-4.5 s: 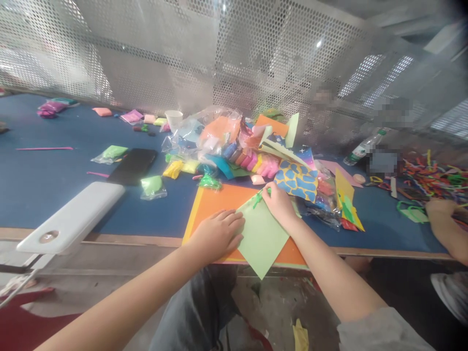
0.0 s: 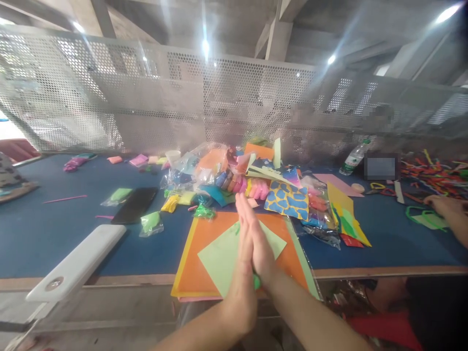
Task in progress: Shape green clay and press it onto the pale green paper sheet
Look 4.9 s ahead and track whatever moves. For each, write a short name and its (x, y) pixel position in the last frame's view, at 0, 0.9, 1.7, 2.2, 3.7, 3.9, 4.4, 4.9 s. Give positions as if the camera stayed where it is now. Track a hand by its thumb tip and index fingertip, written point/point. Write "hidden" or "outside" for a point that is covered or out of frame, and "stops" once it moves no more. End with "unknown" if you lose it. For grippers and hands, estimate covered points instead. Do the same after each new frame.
green clay lump: (257, 282) (258, 246) (224, 236) (205, 238) (222, 242) (220, 244) hidden hidden
left hand: (230, 249)/(246, 219) (238, 237)/(235, 220) (221, 242)/(222, 239) (201, 241)/(205, 230) (204, 249)/(205, 246) (202, 247)/(204, 247) (206, 253)/(204, 248) (206, 247)/(207, 253)
right hand: (249, 232)/(237, 202) (271, 217)/(260, 232) (219, 244)/(211, 235) (237, 228)/(222, 233) (209, 244)/(206, 243) (209, 245)/(205, 242) (208, 252)/(197, 254) (209, 249)/(201, 244)

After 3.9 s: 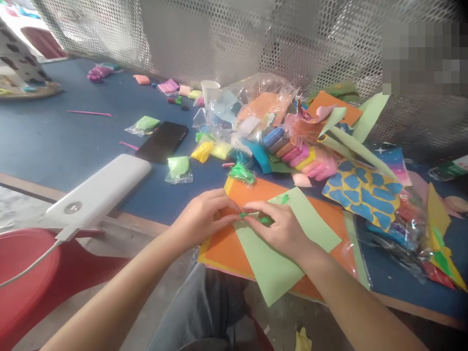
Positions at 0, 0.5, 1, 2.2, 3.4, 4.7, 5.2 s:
green clay lump: (262, 219) hidden hidden (276, 221) hidden hidden hidden
left hand: (237, 215)/(237, 215) (241, 223)/(237, 217) (244, 219)/(241, 224) (234, 226)/(238, 215) (224, 215)/(228, 213) (232, 232)/(236, 235) (231, 231)/(237, 234)
right hand: (246, 216)/(241, 211) (247, 226)/(234, 225) (247, 221)/(238, 212) (257, 212)/(251, 213) (255, 222)/(232, 221) (257, 220)/(240, 220) (276, 213)/(260, 221)

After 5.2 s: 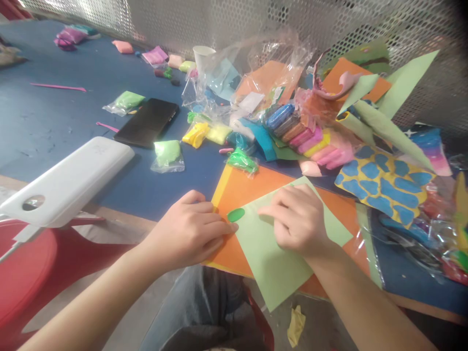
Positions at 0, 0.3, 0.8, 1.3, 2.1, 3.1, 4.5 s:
green clay lump: hidden (311, 205) (290, 218) (303, 205) (296, 167) hidden hidden
small green clay piece: (235, 214) (235, 214) (251, 205) (237, 211) (237, 211) (237, 211) (230, 207)
left hand: (228, 228)/(235, 231) (212, 224)/(236, 215) (254, 203)/(258, 170) (282, 204)/(299, 179) (289, 175)/(286, 168) (263, 183)/(273, 197) (270, 183)/(271, 188)
right hand: (281, 208)/(262, 217) (284, 193)/(276, 181) (265, 211)/(252, 201) (296, 179)/(294, 190) (299, 171)/(297, 165) (318, 162)/(316, 162) (257, 211)/(233, 210)

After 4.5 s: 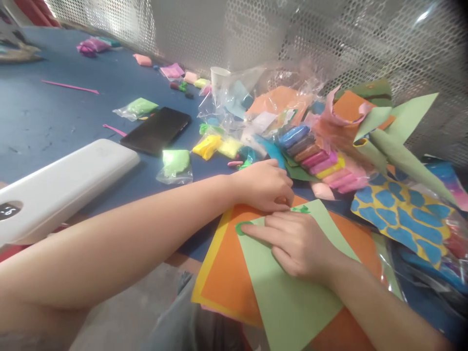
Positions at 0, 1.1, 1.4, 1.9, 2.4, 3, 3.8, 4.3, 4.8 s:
pale green paper sheet: (295, 282) (295, 282) (295, 282) (295, 282) (295, 282) (295, 282) (295, 282) (295, 282) (318, 263)
small green clay piece: (243, 228) (243, 231) (245, 231) (247, 230) (245, 231) (245, 232) (247, 229) (247, 229) (318, 210)
left hand: (286, 203)/(285, 208) (289, 206)/(280, 210) (287, 206)/(282, 210) (289, 206)/(281, 209) (287, 206)/(284, 209) (287, 206)/(285, 211) (288, 206)/(287, 210) (290, 199)/(285, 205) (316, 202)/(281, 197)
right hand: (274, 235)/(246, 232) (277, 237)/(249, 231) (281, 235)/(255, 230) (270, 232)/(253, 218) (263, 231)/(244, 228) (260, 238)/(246, 225) (259, 246)/(241, 240) (256, 230)/(246, 221) (296, 208)/(294, 205)

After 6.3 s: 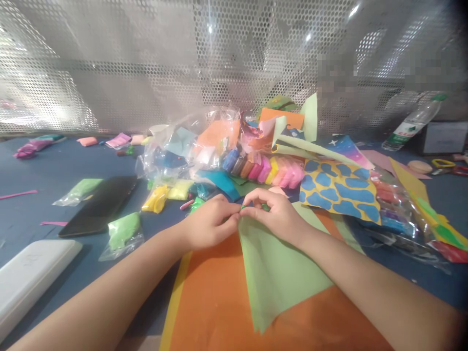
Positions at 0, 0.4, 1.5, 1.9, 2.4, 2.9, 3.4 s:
pale green paper sheet: (285, 265) (282, 263) (281, 262) (280, 264) (273, 259) (273, 271) (273, 271)
small green clay piece: (244, 208) (245, 208) hidden hidden (255, 192) (246, 198) hidden
left hand: (239, 215)/(226, 226) (237, 218)/(223, 228) (239, 215)/(225, 223) (238, 211)/(227, 224) (229, 212)/(218, 222) (240, 210)/(229, 206) (244, 209)/(241, 201)
right hand: (240, 209)/(243, 211) (240, 213)/(241, 210) (245, 212)/(252, 219) (241, 217)/(253, 223) (259, 189)/(268, 203) (251, 199)/(256, 211) (242, 196)/(254, 217)

